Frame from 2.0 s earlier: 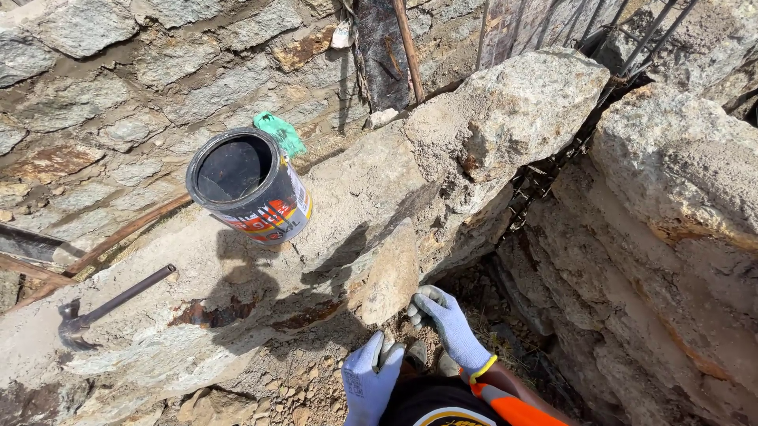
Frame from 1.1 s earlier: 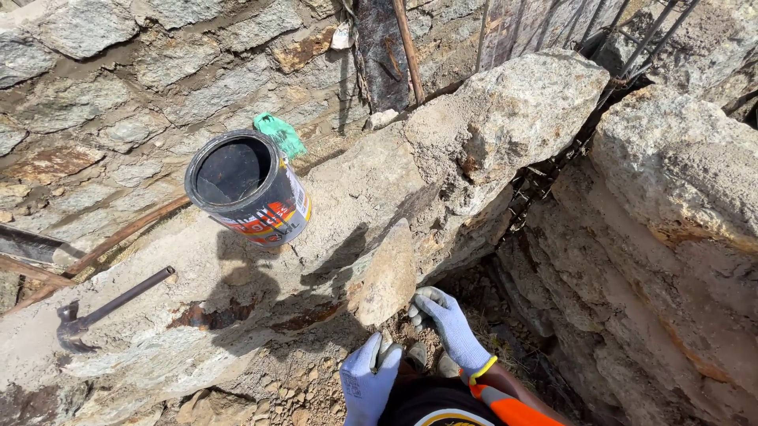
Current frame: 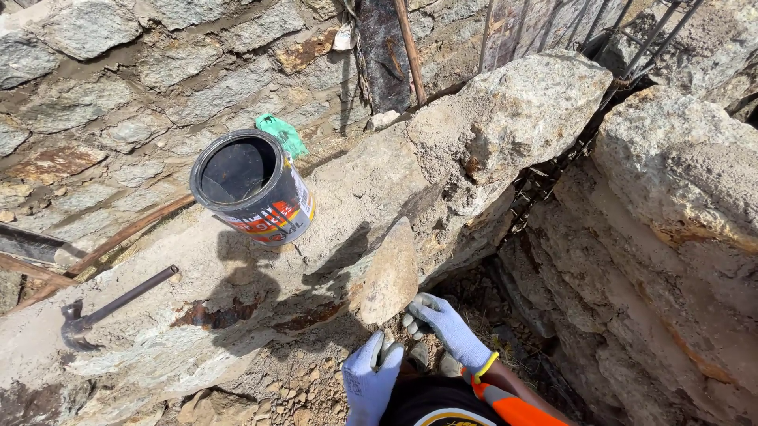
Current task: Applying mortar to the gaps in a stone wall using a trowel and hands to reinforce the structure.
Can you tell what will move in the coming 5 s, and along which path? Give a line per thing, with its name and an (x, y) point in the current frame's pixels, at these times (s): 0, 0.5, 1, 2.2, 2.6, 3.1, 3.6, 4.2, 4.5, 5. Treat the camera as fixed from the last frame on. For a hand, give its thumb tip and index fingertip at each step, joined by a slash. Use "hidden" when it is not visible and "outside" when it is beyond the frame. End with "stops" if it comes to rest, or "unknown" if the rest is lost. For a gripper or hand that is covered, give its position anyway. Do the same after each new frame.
metal masonry trowel: (388, 285) (413, 253) (424, 180) (426, 178) (437, 191) (440, 178) (439, 171) (453, 169) (431, 179) (380, 210)
left hand: (395, 342)/(393, 343) (406, 303)/(414, 307) (366, 196)/(354, 186) (365, 193)/(353, 185) (365, 193)/(353, 185) (365, 193)/(353, 185) (365, 193)/(353, 186) (364, 194)/(353, 186) (365, 193)/(353, 185) (365, 201)/(351, 189)
right hand: (410, 303)/(404, 312) (426, 325)/(414, 294) (431, 230)/(437, 200) (445, 214)/(443, 206) (454, 229)/(451, 217) (450, 217)/(448, 210) (449, 208)/(449, 206) (455, 208)/(456, 204) (436, 217)/(439, 213) (397, 250)/(397, 246)

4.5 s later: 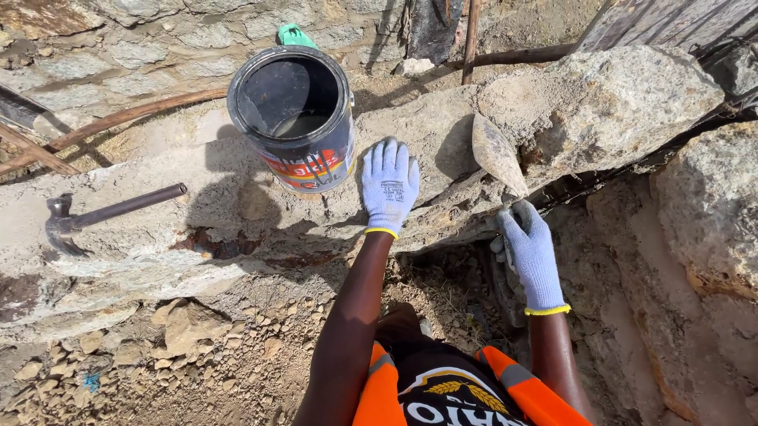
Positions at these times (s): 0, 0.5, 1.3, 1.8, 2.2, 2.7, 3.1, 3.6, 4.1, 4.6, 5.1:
metal masonry trowel: (503, 167) (434, 187) (421, 194) (422, 194) (423, 196) (423, 196) (424, 196) (438, 199) (445, 197) (451, 195) (452, 196)
right hand: (498, 212)/(498, 207) (443, 236)/(441, 230) (431, 241)/(429, 232) (429, 245)/(429, 238) (429, 246)/(429, 238) (426, 247)/(431, 253) (424, 250)/(432, 255) (429, 244)/(428, 253) (446, 242)/(430, 245) stops

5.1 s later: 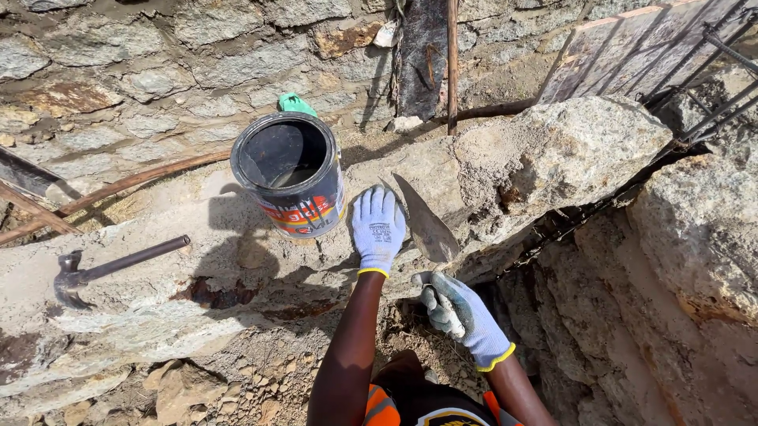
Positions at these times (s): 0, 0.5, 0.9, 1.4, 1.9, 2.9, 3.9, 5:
right hand: (434, 278)/(417, 281) (436, 276)/(418, 280) (439, 276)/(423, 283) (435, 273)/(428, 281) (435, 274)/(424, 278) (440, 272)/(433, 280) stops

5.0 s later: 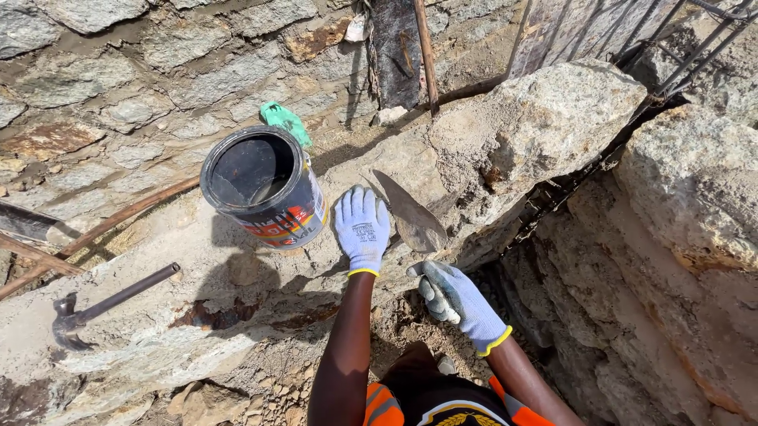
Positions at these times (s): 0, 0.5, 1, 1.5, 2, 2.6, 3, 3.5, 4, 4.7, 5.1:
metal masonry trowel: (418, 226) (417, 226) (416, 226) (414, 226) (415, 225) (424, 227) (437, 221) (449, 230) (444, 235) (449, 239) (442, 239)
left hand: (379, 201)/(371, 193) (379, 201)/(371, 192) (379, 201)/(369, 192) (378, 201)/(370, 193) (378, 202)/(371, 193) (380, 200)/(370, 192) (373, 205)/(371, 194) (424, 239)/(428, 231) (418, 244)/(416, 226) (472, 264)/(434, 205) (469, 261)/(424, 194)
right hand: (425, 262)/(421, 273) (424, 261)/(418, 272) (423, 261)/(418, 272) (424, 260)/(414, 270) (420, 260)/(411, 272) (429, 259)/(424, 278) (444, 284)/(443, 278) (467, 297)/(466, 295) (463, 307)/(462, 311) (473, 314)/(451, 336) (466, 308)/(449, 333)

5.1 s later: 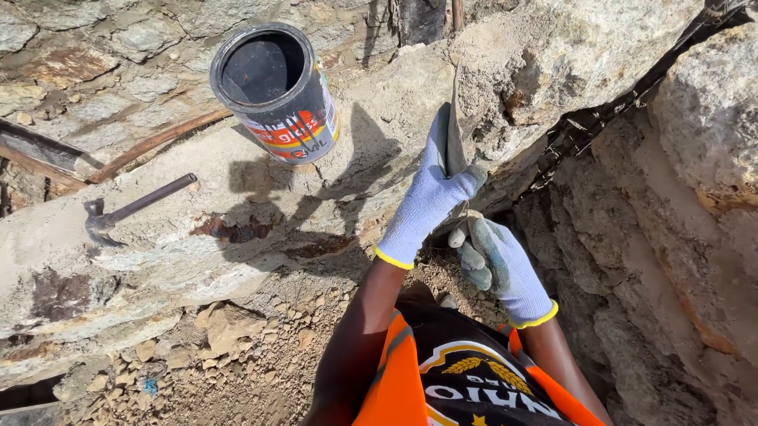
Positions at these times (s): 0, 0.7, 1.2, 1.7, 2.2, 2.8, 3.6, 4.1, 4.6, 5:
metal masonry trowel: (457, 144) (447, 134) (443, 131) (438, 131) (450, 130) (461, 131) (457, 158) stops
left hand: (483, 167)/(443, 96) (474, 154)/(434, 89) (461, 157)/(427, 107) (459, 157)/(421, 105) (476, 159)/(435, 102) (483, 156)/(432, 98) (419, 135)/(411, 120) (403, 135)/(407, 126) (410, 137)/(413, 129) (419, 134)/(410, 125)
right hand: (475, 216)/(456, 240) (466, 217)/(452, 235) (469, 220)/(454, 247) (462, 221)/(446, 247) (473, 225)/(461, 248) stops

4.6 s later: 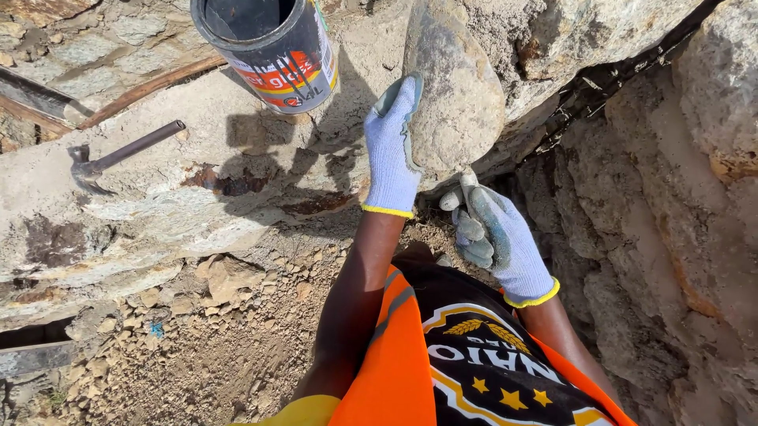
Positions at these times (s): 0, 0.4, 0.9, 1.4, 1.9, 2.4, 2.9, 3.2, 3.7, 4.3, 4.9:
metal masonry trowel: (456, 109) (458, 110) (454, 103) (437, 107) (435, 107) (440, 109) (438, 105) (437, 106) (439, 106) stops
right hand: (473, 190)/(445, 206) (476, 187)/(454, 197) (469, 182)/(450, 192) (457, 194)/(461, 189) (454, 198)/(457, 193) (465, 195)/(442, 196) (466, 188)/(444, 199) (461, 189)/(442, 198) (466, 189)/(444, 197) (461, 190)/(443, 195) (467, 190)/(443, 193)

